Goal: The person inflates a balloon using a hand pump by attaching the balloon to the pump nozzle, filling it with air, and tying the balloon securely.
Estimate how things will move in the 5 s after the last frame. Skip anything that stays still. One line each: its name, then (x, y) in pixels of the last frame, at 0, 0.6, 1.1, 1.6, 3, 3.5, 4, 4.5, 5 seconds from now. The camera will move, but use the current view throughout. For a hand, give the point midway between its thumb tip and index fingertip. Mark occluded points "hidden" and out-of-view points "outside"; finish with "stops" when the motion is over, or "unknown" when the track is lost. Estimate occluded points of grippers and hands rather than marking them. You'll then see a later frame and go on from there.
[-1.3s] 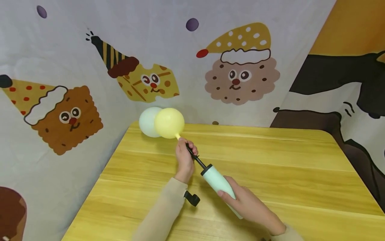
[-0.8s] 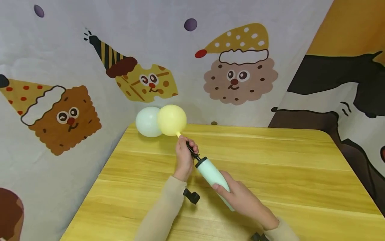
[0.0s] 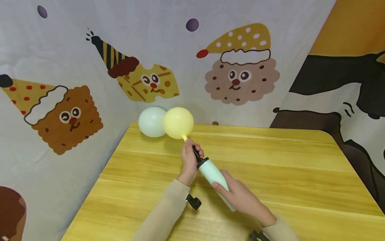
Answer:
yellow balloon: (179, 123) (158, 118) (176, 126) (148, 116) (163, 121) (177, 124) (161, 116) (175, 124) (160, 117)
mint green hand pump: (212, 175) (221, 181) (213, 175) (214, 178) (219, 183) (214, 177) (221, 181) (214, 176) (221, 182)
left hand: (192, 142) (176, 133) (192, 143) (170, 132) (181, 137) (193, 144) (181, 134) (194, 143) (178, 134)
right hand: (215, 179) (228, 187) (217, 180) (221, 183) (224, 187) (218, 181) (227, 186) (218, 180) (227, 187)

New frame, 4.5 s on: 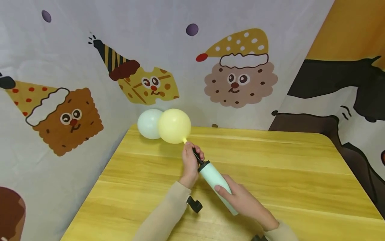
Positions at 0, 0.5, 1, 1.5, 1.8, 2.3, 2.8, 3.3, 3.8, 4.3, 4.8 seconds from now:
yellow balloon: (174, 126) (160, 119) (176, 126) (156, 120) (167, 126) (173, 120) (162, 122) (175, 126) (157, 120) (168, 124) (167, 128)
mint green hand pump: (213, 177) (220, 183) (212, 177) (218, 183) (214, 182) (214, 177) (219, 185) (212, 177) (220, 186) (214, 182) (211, 178)
left hand: (193, 145) (178, 136) (192, 145) (176, 137) (188, 145) (187, 141) (184, 141) (191, 145) (177, 138) (186, 144) (187, 145)
right hand: (217, 182) (226, 188) (216, 181) (224, 189) (219, 188) (220, 183) (224, 190) (217, 182) (227, 192) (219, 187) (216, 183)

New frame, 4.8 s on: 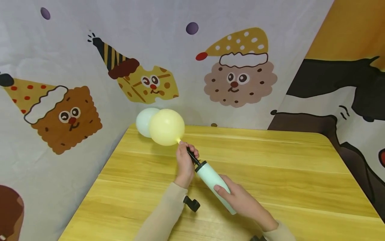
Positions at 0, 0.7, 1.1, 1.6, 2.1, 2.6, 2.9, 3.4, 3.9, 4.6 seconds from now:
yellow balloon: (167, 127) (161, 124) (172, 127) (172, 130) (172, 126) (178, 126) (168, 122) (185, 121) (191, 123) (198, 126)
mint green hand pump: (211, 177) (216, 184) (212, 178) (211, 179) (213, 178) (217, 179) (222, 185) (259, 174) (280, 170) (283, 172)
left hand: (186, 144) (184, 143) (192, 148) (190, 147) (193, 145) (192, 143) (183, 139) (189, 143) (189, 147) (192, 151)
right hand: (216, 182) (222, 190) (215, 182) (214, 183) (216, 184) (219, 185) (224, 190) (264, 179) (285, 175) (289, 172)

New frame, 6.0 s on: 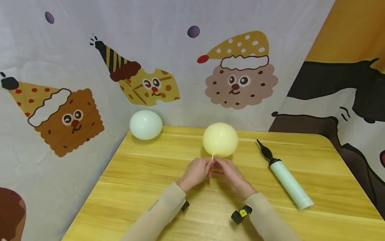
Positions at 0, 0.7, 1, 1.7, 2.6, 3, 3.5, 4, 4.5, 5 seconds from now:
yellow balloon: (220, 140) (224, 136) (230, 132) (209, 139) (185, 159) (178, 156) (185, 159) (187, 155) (191, 157) (183, 151)
left hand: (215, 166) (217, 171) (217, 171) (209, 165) (206, 169) (197, 163) (208, 167) (208, 165) (211, 177) (205, 162)
right hand: (213, 160) (213, 158) (215, 153) (219, 164) (209, 174) (217, 176) (214, 174) (215, 173) (220, 180) (233, 180)

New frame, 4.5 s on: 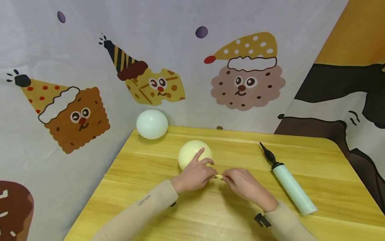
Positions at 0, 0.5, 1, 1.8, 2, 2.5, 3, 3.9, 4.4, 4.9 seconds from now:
yellow balloon: (196, 157) (188, 151) (188, 148) (208, 190) (211, 186) (211, 200) (218, 183) (204, 172) (204, 168) (207, 171)
left hand: (215, 178) (210, 163) (205, 156) (215, 161) (215, 152) (224, 158) (217, 146) (224, 159) (224, 163) (223, 158)
right hand: (224, 181) (238, 181) (245, 180) (239, 145) (235, 147) (235, 146) (229, 159) (225, 166) (225, 168) (230, 166)

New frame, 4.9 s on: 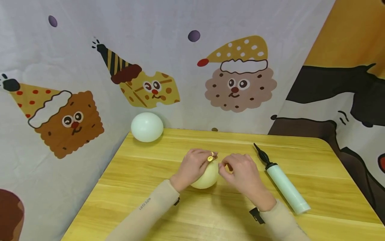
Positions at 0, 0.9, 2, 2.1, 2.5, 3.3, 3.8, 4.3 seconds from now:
yellow balloon: (202, 172) (210, 192) (209, 196) (209, 196) (209, 196) (209, 198) (208, 200) (211, 198)
left hand: (217, 159) (215, 162) (216, 167) (216, 166) (215, 165) (215, 168) (217, 168) (221, 168)
right hand: (225, 167) (215, 161) (216, 166) (216, 166) (216, 165) (217, 167) (220, 170) (224, 169)

